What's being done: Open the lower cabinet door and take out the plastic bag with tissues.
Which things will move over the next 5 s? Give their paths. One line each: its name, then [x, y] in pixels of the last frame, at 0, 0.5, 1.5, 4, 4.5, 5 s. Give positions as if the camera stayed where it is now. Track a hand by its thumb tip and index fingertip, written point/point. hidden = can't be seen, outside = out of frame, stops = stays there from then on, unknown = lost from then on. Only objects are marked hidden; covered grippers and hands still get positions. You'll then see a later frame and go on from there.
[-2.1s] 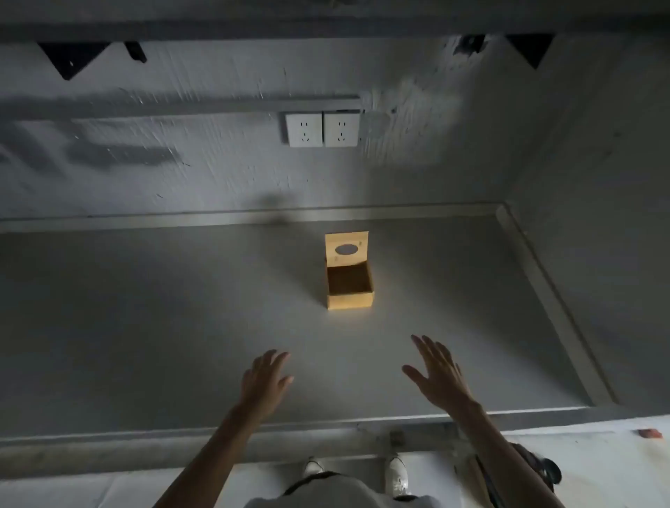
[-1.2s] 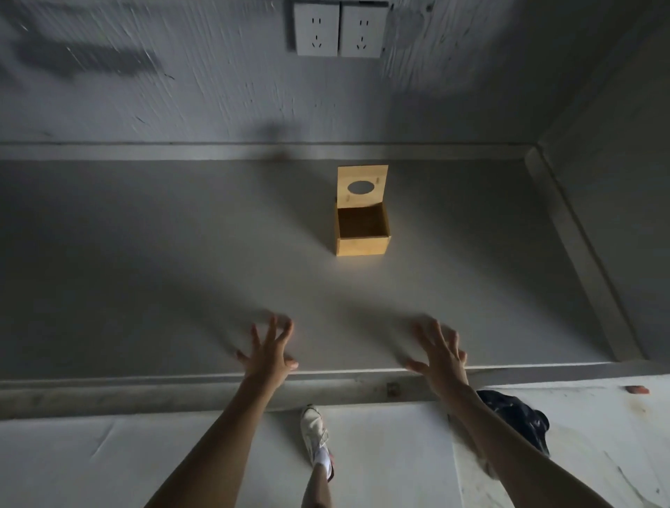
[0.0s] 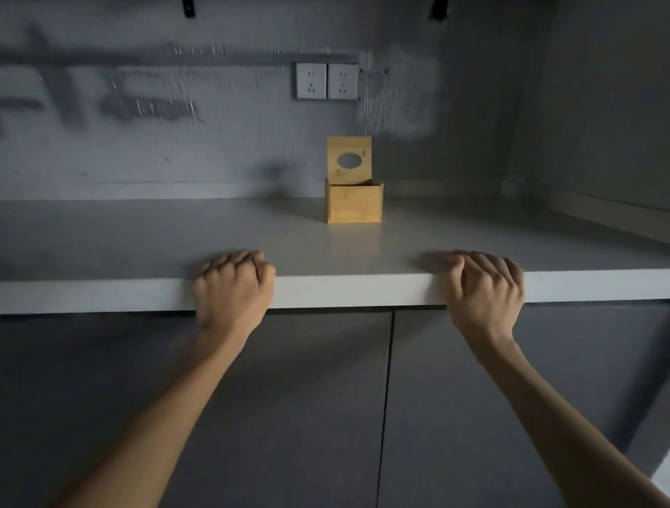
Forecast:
dark gray cabinet door: [246, 411] [246, 411] [255, 444] outside outside outside
left hand: [255, 270]/[256, 277] [245, 265]/[248, 281] [372, 347]/[366, 305] outside outside outside
right hand: [461, 262]/[450, 268] [480, 242]/[465, 261] [453, 257]/[447, 275] unknown

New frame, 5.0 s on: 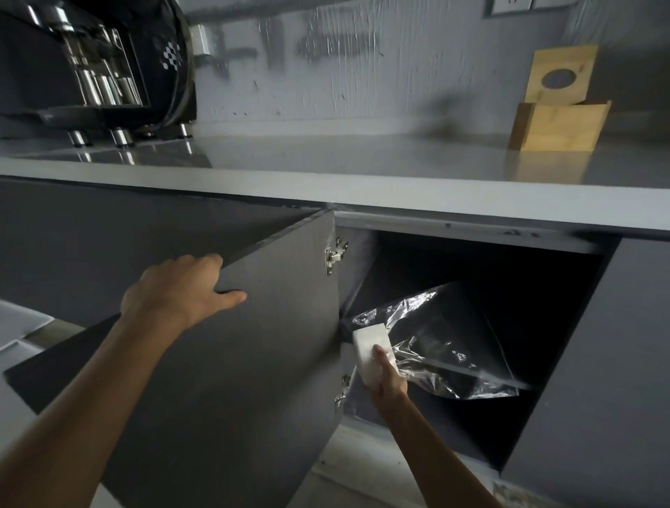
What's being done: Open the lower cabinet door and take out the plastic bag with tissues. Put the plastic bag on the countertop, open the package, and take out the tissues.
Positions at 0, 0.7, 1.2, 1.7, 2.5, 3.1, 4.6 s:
dark gray cabinet door: [225, 372] [321, 351] [475, 293] [457, 281] [457, 281] [457, 281] hidden
clear plastic bag: [434, 346] [570, 121] outside outside outside outside outside
stack of white tissues: [374, 354] [548, 259] outside outside [633, 97] hidden outside
left hand: [247, 288]/[207, 281] [346, 324]/[346, 314] [566, 300]/[525, 244] [518, 269]/[503, 175] [537, 186]/[510, 150] outside outside
right hand: [374, 342]/[374, 355] [540, 240]/[539, 208] [640, 111]/[651, 78] [639, 128]/[639, 105] [634, 108]/[644, 124] unknown

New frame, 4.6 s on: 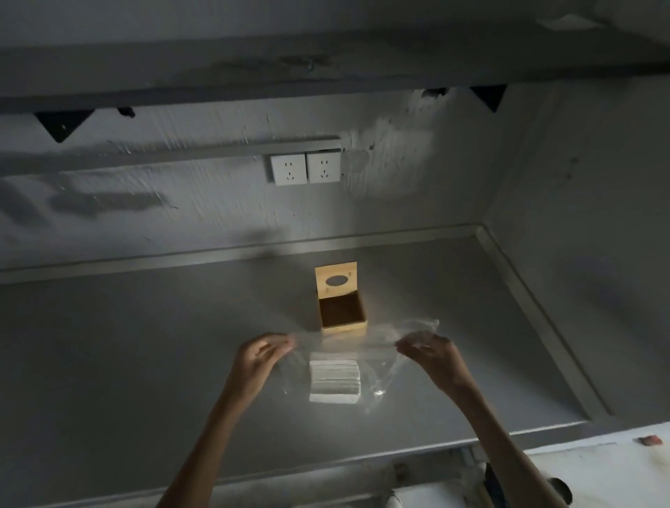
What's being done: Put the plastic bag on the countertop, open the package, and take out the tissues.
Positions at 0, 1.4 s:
clear plastic bag: [343, 361] [316, 346]
stack of white tissues: [335, 379] [322, 386]
left hand: [289, 347]/[294, 343] [312, 303]/[325, 313]
right hand: [401, 353]/[398, 347] [352, 343]/[333, 287]

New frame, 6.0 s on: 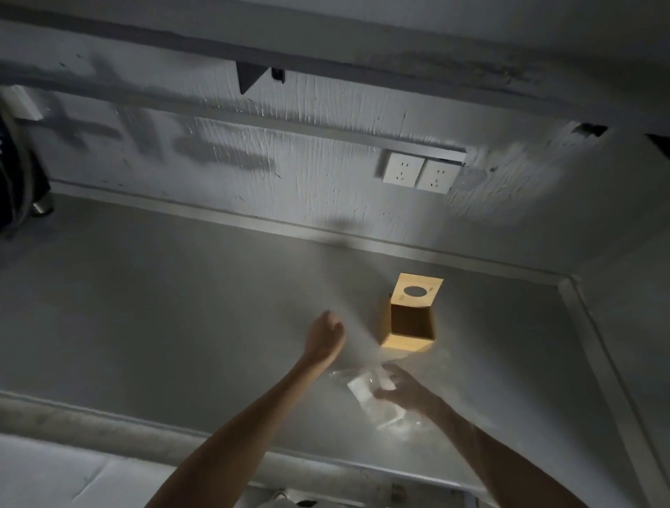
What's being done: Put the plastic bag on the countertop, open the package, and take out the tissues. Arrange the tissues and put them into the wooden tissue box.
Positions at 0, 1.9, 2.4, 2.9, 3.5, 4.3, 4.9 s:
clear plastic bag: [385, 393] [331, 358] stops
stack of white tissues: [377, 400] [512, 376] [536, 388] [516, 381] [465, 411] [439, 423] [434, 428]
left hand: [346, 327]/[345, 331] [345, 338]/[321, 338] [544, 386]/[513, 354] [523, 379]/[495, 342] [484, 421]/[476, 350] [432, 449]/[428, 391] [422, 448]/[420, 399]
right hand: [367, 392]/[373, 369] [523, 368]/[494, 355] [545, 366]/[515, 359] [546, 350]/[503, 350] [485, 424]/[484, 368] [442, 453]/[464, 401] [439, 453]/[449, 411]

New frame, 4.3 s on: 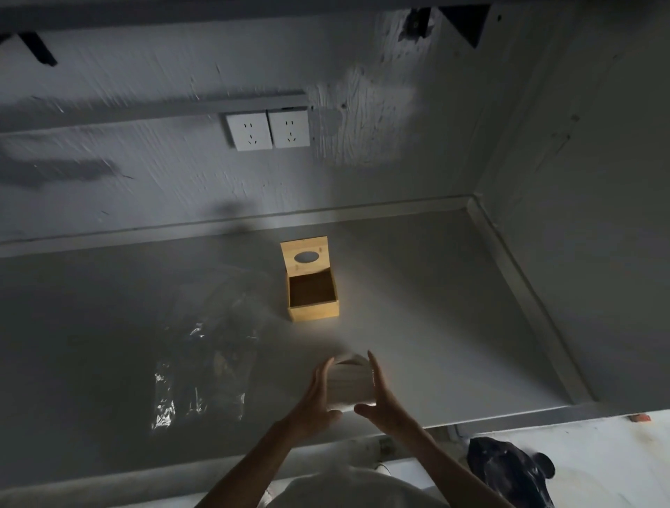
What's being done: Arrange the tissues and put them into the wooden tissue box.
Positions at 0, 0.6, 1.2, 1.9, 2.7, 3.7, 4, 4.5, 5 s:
wooden tissue box: [312, 290] [312, 290] [312, 290] [312, 290] [312, 290] [312, 290] [312, 290] [311, 290] [313, 362]
stack of white tissues: [350, 382] [349, 388] [370, 380] [391, 376] [383, 376] [304, 410] [311, 388] [355, 369] [343, 357]
left hand: [343, 411]/[332, 355] [339, 412]/[331, 364] [355, 379]/[342, 364] [378, 377]/[369, 380] [371, 387]/[366, 363] [288, 412]/[292, 378] [284, 256]/[279, 233] [301, 286]/[293, 273] [295, 345]/[286, 333]
right hand: [359, 410]/[375, 352] [359, 411]/[363, 366] [377, 378]/[382, 360] [399, 374]/[405, 371] [407, 395]/[404, 367] [339, 440]/[318, 412] [326, 399]/[325, 372] [361, 390]/[366, 362] [345, 363]/[344, 327]

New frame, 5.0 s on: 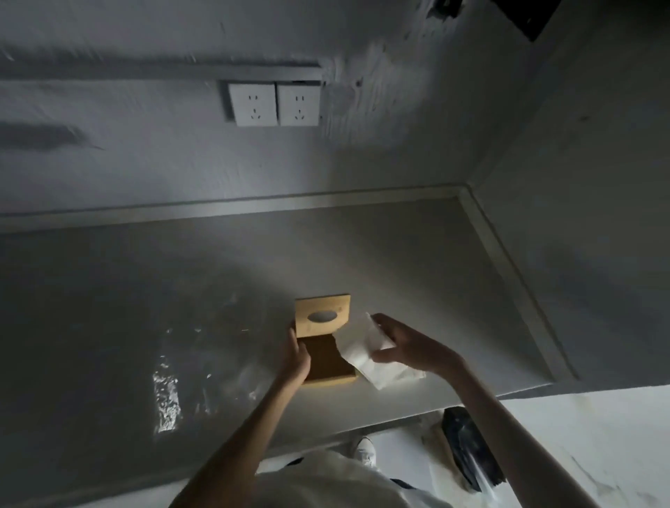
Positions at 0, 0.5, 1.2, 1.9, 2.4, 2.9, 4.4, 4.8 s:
wooden tissue box: [326, 355] [330, 371] stops
stack of white tissues: [366, 353] [330, 377] [328, 373] [330, 379] [322, 374] hidden [326, 378] [326, 378]
stack of white tissues: [406, 371] [406, 371] [406, 371] [406, 371] [406, 371] [406, 371] [409, 366] [419, 378]
left hand: [307, 339]/[293, 326] [297, 371]/[302, 358] [300, 375]/[304, 368] [298, 376]/[303, 374] [304, 391]/[304, 370] [320, 378]/[310, 373] [385, 354]/[375, 339] [395, 379]/[386, 351]
right hand: [371, 359]/[364, 322] [338, 376]/[314, 354] [332, 372]/[311, 348] [333, 378]/[330, 368] [331, 367]/[317, 350] [317, 375]/[320, 372] [400, 365]/[411, 351] [418, 384]/[415, 362]

